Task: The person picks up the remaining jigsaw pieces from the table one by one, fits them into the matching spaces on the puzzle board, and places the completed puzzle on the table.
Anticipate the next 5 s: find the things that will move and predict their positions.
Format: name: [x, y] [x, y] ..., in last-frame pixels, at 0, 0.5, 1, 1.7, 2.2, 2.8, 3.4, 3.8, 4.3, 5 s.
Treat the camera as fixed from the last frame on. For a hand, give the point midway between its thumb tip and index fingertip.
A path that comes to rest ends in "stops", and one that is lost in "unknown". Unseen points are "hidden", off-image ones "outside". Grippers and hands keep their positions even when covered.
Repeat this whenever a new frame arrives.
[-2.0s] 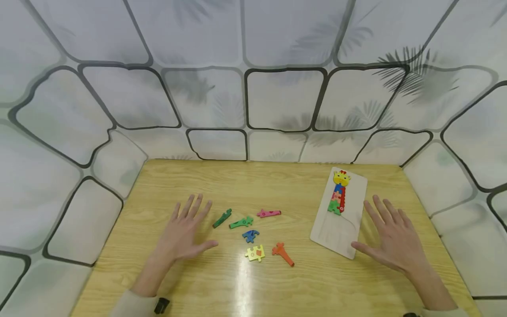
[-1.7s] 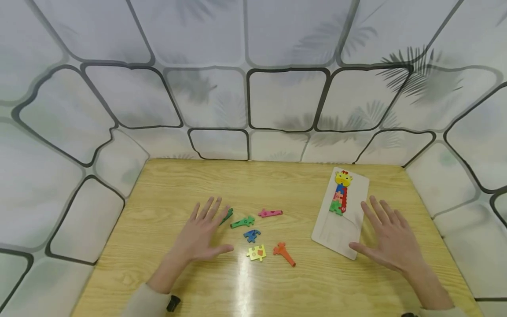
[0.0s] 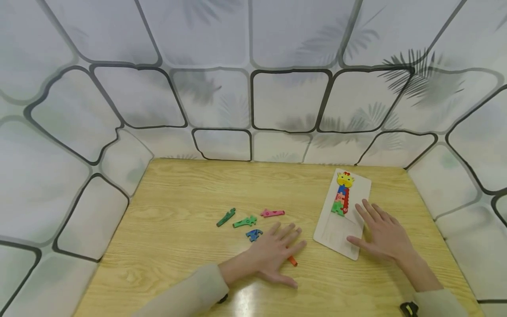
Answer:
wooden giraffe puzzle board: [343, 213] [343, 213] [343, 213] [343, 213] [341, 213] [338, 213] [333, 211] [330, 210] [326, 209] [318, 207]
left hand: [302, 263] [311, 264] [315, 257] unknown
right hand: [352, 221] [354, 221] [353, 220] [351, 219] [349, 219] [345, 217] [339, 215] [336, 214] [331, 212] [323, 211]

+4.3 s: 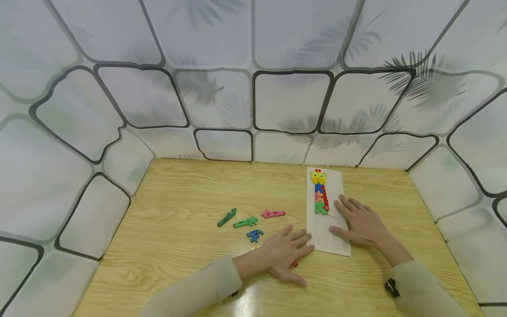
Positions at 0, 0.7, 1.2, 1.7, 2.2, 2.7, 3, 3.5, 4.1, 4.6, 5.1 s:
wooden giraffe puzzle board: [326, 210] [319, 208] [315, 208] stops
right hand: [332, 214] [324, 212] [320, 211] [317, 211] [319, 217] [324, 223] stops

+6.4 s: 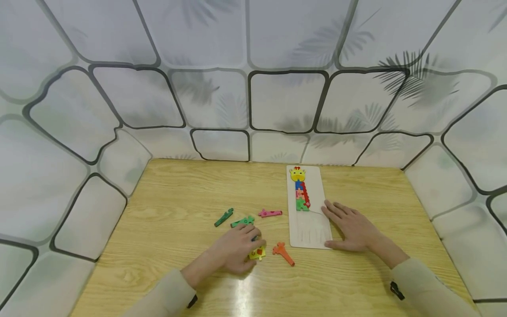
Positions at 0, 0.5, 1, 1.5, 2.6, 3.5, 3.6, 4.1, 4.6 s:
yellow jigsaw piece with orange spot: [257, 253] [257, 253] [257, 256] [258, 258] [255, 259] [250, 262] [250, 262] [253, 262] [257, 262]
left hand: [261, 252] [260, 253] [259, 255] [259, 259] [260, 259] [249, 260] [250, 261] [254, 261] [260, 262]

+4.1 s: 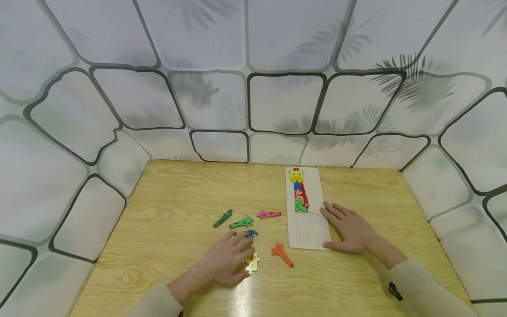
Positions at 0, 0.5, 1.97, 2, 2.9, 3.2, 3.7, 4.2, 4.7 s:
yellow jigsaw piece with orange spot: [252, 262] [255, 263] [252, 264] [252, 264] [255, 263] [258, 261] [264, 255] [272, 249] [278, 244]
left hand: [253, 262] [259, 262] [248, 263] [248, 263] [248, 264] [251, 263] [257, 256] [265, 248] [272, 244]

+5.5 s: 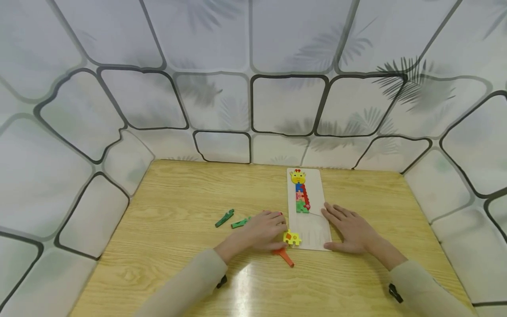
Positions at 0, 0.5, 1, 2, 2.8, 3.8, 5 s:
yellow jigsaw piece with orange spot: [292, 238] [297, 236] [301, 229] [303, 219] stops
left hand: [286, 237] [291, 236] [295, 229] [297, 219] stops

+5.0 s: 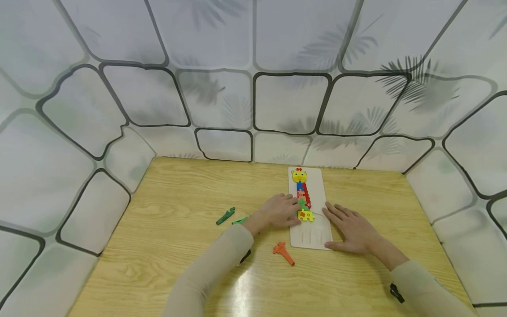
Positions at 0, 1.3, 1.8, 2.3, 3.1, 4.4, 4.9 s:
left hand: [299, 216] [291, 218] [285, 218] [280, 220] [267, 224] [254, 234] [251, 234]

